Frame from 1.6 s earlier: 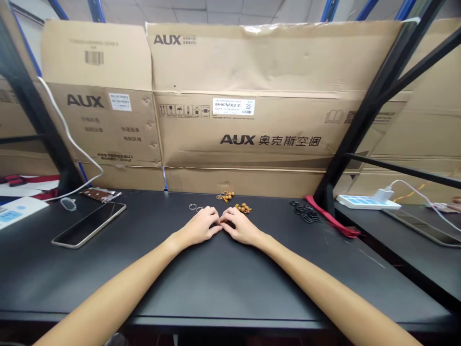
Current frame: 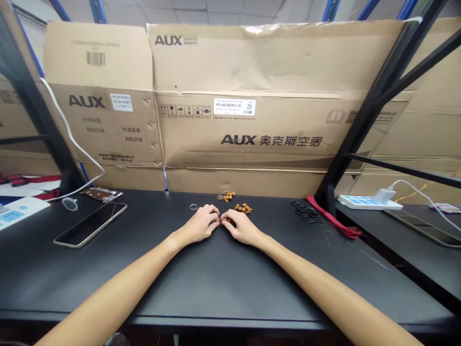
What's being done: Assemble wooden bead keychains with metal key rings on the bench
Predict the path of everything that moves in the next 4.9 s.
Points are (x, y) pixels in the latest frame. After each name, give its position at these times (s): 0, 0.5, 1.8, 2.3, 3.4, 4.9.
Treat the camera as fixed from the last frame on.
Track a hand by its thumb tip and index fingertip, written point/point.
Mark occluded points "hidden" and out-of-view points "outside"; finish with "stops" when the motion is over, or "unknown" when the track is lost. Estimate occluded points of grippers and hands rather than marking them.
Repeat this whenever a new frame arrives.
metal key ring: (218, 221) (215, 220) (194, 211) (194, 211) hidden hidden
wooden bead charm: (229, 196) (229, 196) (229, 196) (226, 203) (224, 217) (224, 218)
metal key ring: (220, 197) (220, 197) hidden hidden (219, 219) (219, 220)
left hand: (219, 222)/(220, 226) (217, 221)/(216, 224) (223, 208)/(224, 201) (223, 212)/(227, 208) (220, 218)/(218, 220) (222, 219)/(220, 224)
right hand: (224, 221)/(221, 222) (230, 215)/(229, 215) (227, 216)/(226, 217) (228, 217)/(227, 215) (226, 217)/(226, 219) (226, 216)/(226, 220)

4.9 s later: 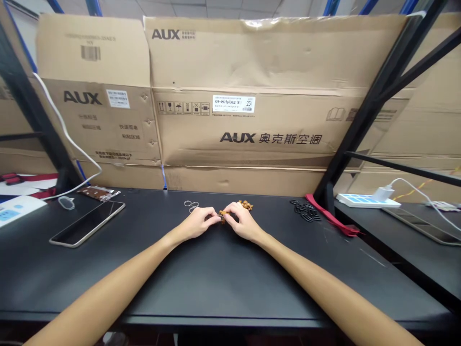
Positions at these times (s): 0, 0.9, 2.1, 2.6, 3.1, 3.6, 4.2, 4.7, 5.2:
left hand: (221, 218)/(219, 223) (219, 215)/(216, 223) (220, 220)/(220, 224) (219, 219)/(218, 223) (220, 219)/(220, 223) (221, 221)/(219, 226) (219, 219)/(219, 222) (219, 216)/(220, 222) (207, 215)/(208, 215)
right hand: (225, 214)/(225, 218) (224, 213)/(224, 217) (227, 211)/(227, 215) (225, 214)/(225, 217) (223, 216)/(221, 218) (223, 215)/(221, 217) (226, 212)/(226, 215) (229, 210)/(228, 213) (237, 207)/(238, 209)

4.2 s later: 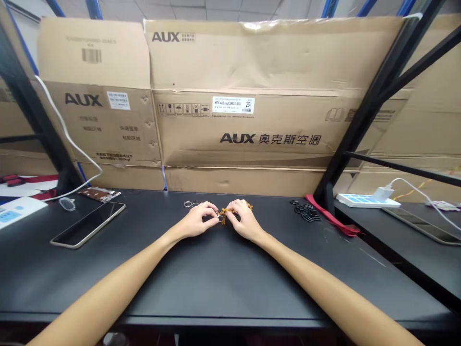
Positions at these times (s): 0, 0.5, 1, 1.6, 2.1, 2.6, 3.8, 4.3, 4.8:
left hand: (219, 219)/(219, 223) (219, 217)/(220, 223) (207, 216)/(208, 216) (216, 224)/(215, 226) (217, 221)/(216, 224) (217, 221)/(216, 226) (219, 220)/(218, 226) (217, 215)/(216, 219) (217, 214)/(217, 218)
right hand: (227, 212)/(226, 215) (229, 210)/(228, 213) (237, 208)/(238, 210) (226, 221)/(225, 219) (225, 217)/(224, 217) (224, 217)/(224, 222) (221, 217)/(222, 224) (224, 212)/(227, 220) (220, 225)/(219, 222)

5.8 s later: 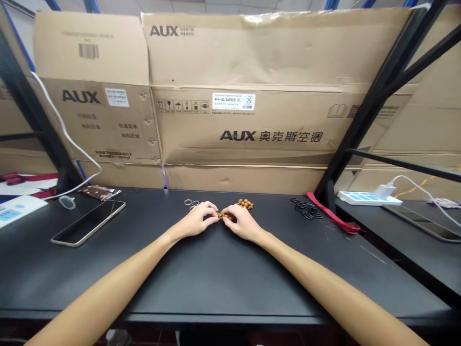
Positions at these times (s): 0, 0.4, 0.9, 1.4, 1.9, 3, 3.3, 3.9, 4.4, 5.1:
wooden bead charm: (223, 216) (223, 217) (223, 216) (223, 217) (223, 216) (223, 217) (226, 214) (234, 214) (240, 208) hidden
metal key ring: (218, 217) hidden hidden hidden (219, 218) (219, 218) (220, 218) (203, 214) (199, 211) hidden
left hand: (219, 218)/(217, 222) (220, 220)/(218, 224) (219, 221)/(218, 224) (219, 220)/(218, 222) (219, 220)/(219, 224) (220, 221)/(218, 225) (219, 219)/(219, 223) (213, 217)/(213, 205) (206, 212)/(207, 206) (205, 210)/(206, 202)
right hand: (225, 218)/(221, 216) (223, 220)/(218, 217) (223, 219)/(219, 217) (223, 218)/(219, 217) (225, 216)/(222, 215) (224, 218)/(220, 218) (228, 214)/(224, 214) (227, 215)/(229, 203) (237, 211)/(236, 207) (235, 208)/(235, 201)

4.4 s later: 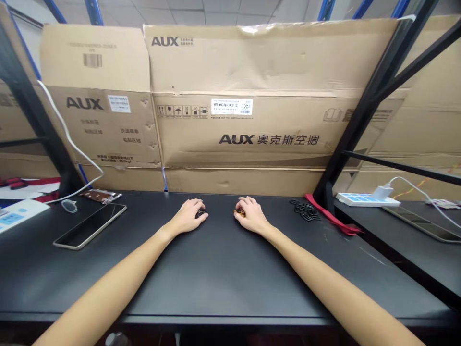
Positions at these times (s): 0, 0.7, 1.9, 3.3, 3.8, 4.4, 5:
wooden bead charm: (240, 210) hidden (250, 208) stops
left hand: (206, 215)/(207, 208) (205, 213)/(206, 204) (217, 222)/(217, 213) stops
right hand: (237, 213)/(236, 209) (235, 210)/(234, 204) (223, 222)/(223, 211) (223, 222)/(223, 211) (223, 222)/(222, 212) (226, 218)/(225, 216) (236, 220)/(226, 216)

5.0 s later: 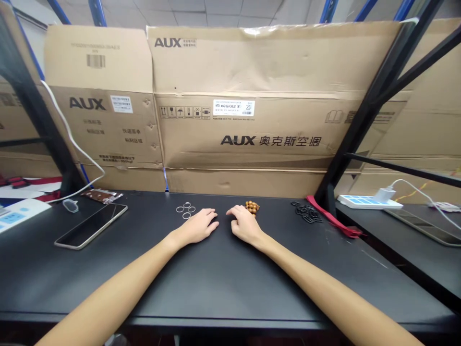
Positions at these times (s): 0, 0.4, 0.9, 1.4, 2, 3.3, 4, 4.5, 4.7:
wooden bead charm: (251, 209) (238, 214) (235, 213) (227, 218) stops
right hand: (237, 221)/(227, 216) (246, 213)/(236, 210) (238, 219)/(230, 213) (231, 221)/(226, 219) (230, 222)/(226, 223) (228, 219)/(229, 223) stops

